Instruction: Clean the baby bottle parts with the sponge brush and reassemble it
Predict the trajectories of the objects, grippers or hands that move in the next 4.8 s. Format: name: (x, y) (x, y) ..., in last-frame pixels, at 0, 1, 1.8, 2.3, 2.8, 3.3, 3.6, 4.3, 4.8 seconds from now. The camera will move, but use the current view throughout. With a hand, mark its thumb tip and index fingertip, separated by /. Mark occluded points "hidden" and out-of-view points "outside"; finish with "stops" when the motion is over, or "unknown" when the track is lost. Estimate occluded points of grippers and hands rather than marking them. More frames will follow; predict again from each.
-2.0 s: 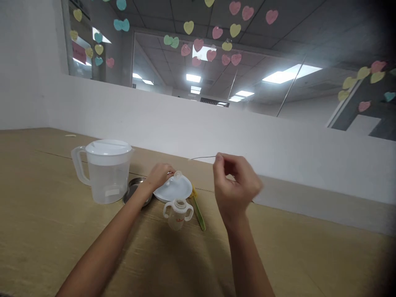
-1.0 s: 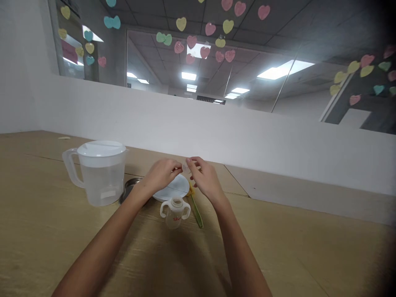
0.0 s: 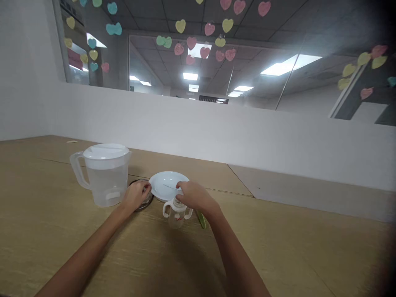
baby bottle with white handles: (177, 214) (177, 214) (177, 214) (177, 211) (171, 210) (169, 211) stops
clear silicone nipple: (178, 182) (155, 190) (159, 185) (176, 171) (173, 194) (171, 191) (172, 192) hidden hidden
white bottle collar ring: hidden (160, 191) (165, 186) (181, 177) (170, 200) (170, 199) (171, 199) (171, 202) (167, 203)
left hand: (151, 185)/(152, 186) (150, 192)/(153, 187) (152, 187)/(155, 184) (178, 215)/(173, 191) (172, 213)/(169, 191) (171, 212)/(166, 196) (171, 212)/(166, 192) (171, 213)/(166, 198) (172, 214)/(166, 195)
right hand: (180, 194)/(177, 188) (155, 200)/(155, 190) (161, 192)/(166, 183) (176, 181)/(175, 170) (174, 202)/(170, 194) (176, 192)/(167, 192) (178, 193)/(169, 193) (168, 188)/(175, 189) (164, 193)/(171, 185)

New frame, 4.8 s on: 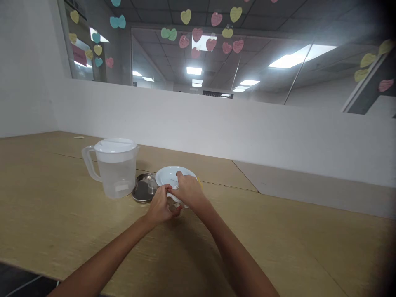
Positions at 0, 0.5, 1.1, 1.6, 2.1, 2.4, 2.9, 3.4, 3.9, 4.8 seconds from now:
clear bottle cap: (153, 186) (152, 185) (152, 184) (167, 181) (179, 186) stops
left hand: (179, 207)/(172, 188) (163, 190)/(160, 178) (153, 185)/(152, 172) (165, 192)/(155, 180) (181, 206)/(174, 179) (182, 205)/(178, 185) (182, 205)/(180, 189) (183, 205)/(178, 195) (183, 206)/(179, 191) (183, 206)/(179, 192)
right hand: (171, 186)/(178, 179) (167, 185)/(177, 176) (176, 179)/(181, 173) (172, 189)/(161, 172) (180, 193)/(177, 180) (181, 197)/(176, 180) (180, 202)/(178, 181) (173, 196)/(183, 186) (174, 185)/(181, 179) (173, 184)/(182, 180)

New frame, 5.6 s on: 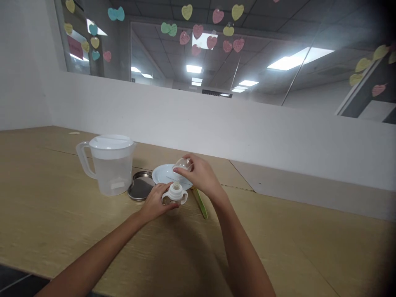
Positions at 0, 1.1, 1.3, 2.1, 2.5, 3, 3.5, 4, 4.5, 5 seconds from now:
clear silicone nipple: (176, 187) (176, 186) (176, 185) (176, 184) (177, 183) (179, 180) (183, 166) (185, 165) (203, 154) (196, 158)
white bottle collar ring: (176, 191) (175, 191) (174, 192) (175, 193) (176, 190) (177, 186) (179, 170) (181, 168) (198, 157) (192, 161)
clear bottle cap: (183, 167) hidden hidden hidden hidden hidden (175, 183) stops
left hand: (178, 204)/(175, 185) (178, 204)/(175, 185) (178, 203)/(176, 184) (178, 202)/(175, 188) (177, 202)/(173, 181) (177, 202)/(175, 182) (169, 192)/(169, 178) (164, 190)/(171, 185) (162, 185)/(165, 178) (164, 185)/(167, 182)
right hand: (176, 170)/(182, 161) (170, 175)/(176, 183) (171, 192)/(173, 186) (177, 194)/(168, 193) (176, 183)/(179, 184) (182, 179)/(176, 183) (191, 165)/(181, 165) (191, 162)/(182, 161) (210, 153)/(206, 149) (202, 156)/(197, 154)

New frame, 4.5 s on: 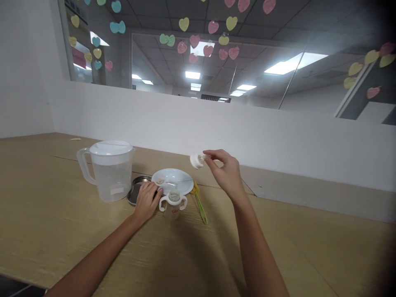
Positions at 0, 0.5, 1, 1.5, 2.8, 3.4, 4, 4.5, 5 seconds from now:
yellow sponge brush with green handle: (199, 204) (199, 204) (199, 204) (199, 204) (199, 204) (199, 204) (199, 204) (198, 203) (206, 184)
clear silicone nipple: (201, 158) (194, 162) (194, 165) (174, 181) (180, 172) (180, 185) hidden hidden hidden
white bottle collar ring: (196, 161) (190, 165) (190, 167) (169, 187) (161, 182) (161, 186) (164, 186) hidden hidden
left hand: (161, 190)/(164, 183) (163, 189)/(166, 187) (165, 186)/(170, 183) (171, 193)/(167, 174) (164, 188)/(161, 176) (162, 187)/(159, 182) (163, 188)/(165, 179) (180, 208)/(177, 192) (180, 207)/(176, 192)
right hand: (207, 157)/(204, 153) (200, 160)/(195, 158) (200, 162)/(195, 159) (176, 179)/(173, 181) (180, 171)/(182, 169) (180, 185)/(179, 183) (195, 181)/(194, 175) (198, 194)/(201, 196) (209, 187)/(208, 188)

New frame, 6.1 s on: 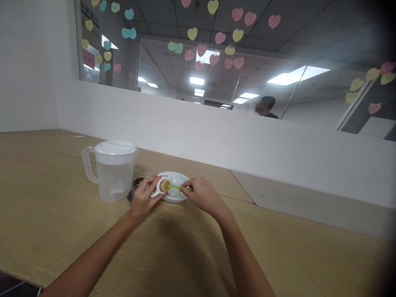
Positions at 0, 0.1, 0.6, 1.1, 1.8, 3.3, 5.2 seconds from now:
clear plastic pitcher with white lid: (116, 171) (116, 171) (116, 171) (116, 171) (116, 171) (115, 171) (124, 168)
baby bottle with white handles: (157, 187) (161, 189) (155, 184) (145, 176) (164, 192) (174, 213) (174, 213)
yellow sponge brush with green handle: (176, 187) (177, 189) (172, 184) (198, 173) (206, 174) (202, 207) (203, 209)
left hand: (163, 193)/(163, 178) (164, 194)/(164, 179) (163, 189)/(160, 175) (151, 180)/(156, 170) (170, 196)/(164, 177) (99, 177)/(101, 179) (96, 172)/(101, 173)
right hand: (183, 187)/(182, 196) (179, 189)/(177, 190) (175, 185)/(178, 186) (210, 172)/(211, 182) (213, 174)/(214, 180) (200, 202)/(203, 205) (196, 189)/(196, 184)

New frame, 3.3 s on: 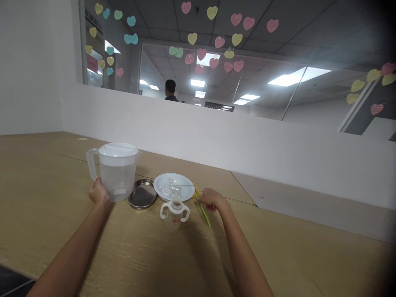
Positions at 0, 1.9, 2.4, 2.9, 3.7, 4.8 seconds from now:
clear plastic pitcher with white lid: (118, 172) (126, 169) (139, 171) (141, 174) (141, 173) (117, 172)
left hand: (102, 178)/(104, 179) (99, 173)/(103, 174) (112, 166)/(112, 165) (118, 166)/(116, 163) (116, 167)/(114, 166) (94, 181)/(90, 177)
right hand: (201, 204)/(204, 206) (196, 190)/(196, 185) (197, 190)/(197, 184) (197, 190)/(197, 184) (197, 190)/(195, 186) (194, 187)/(192, 188)

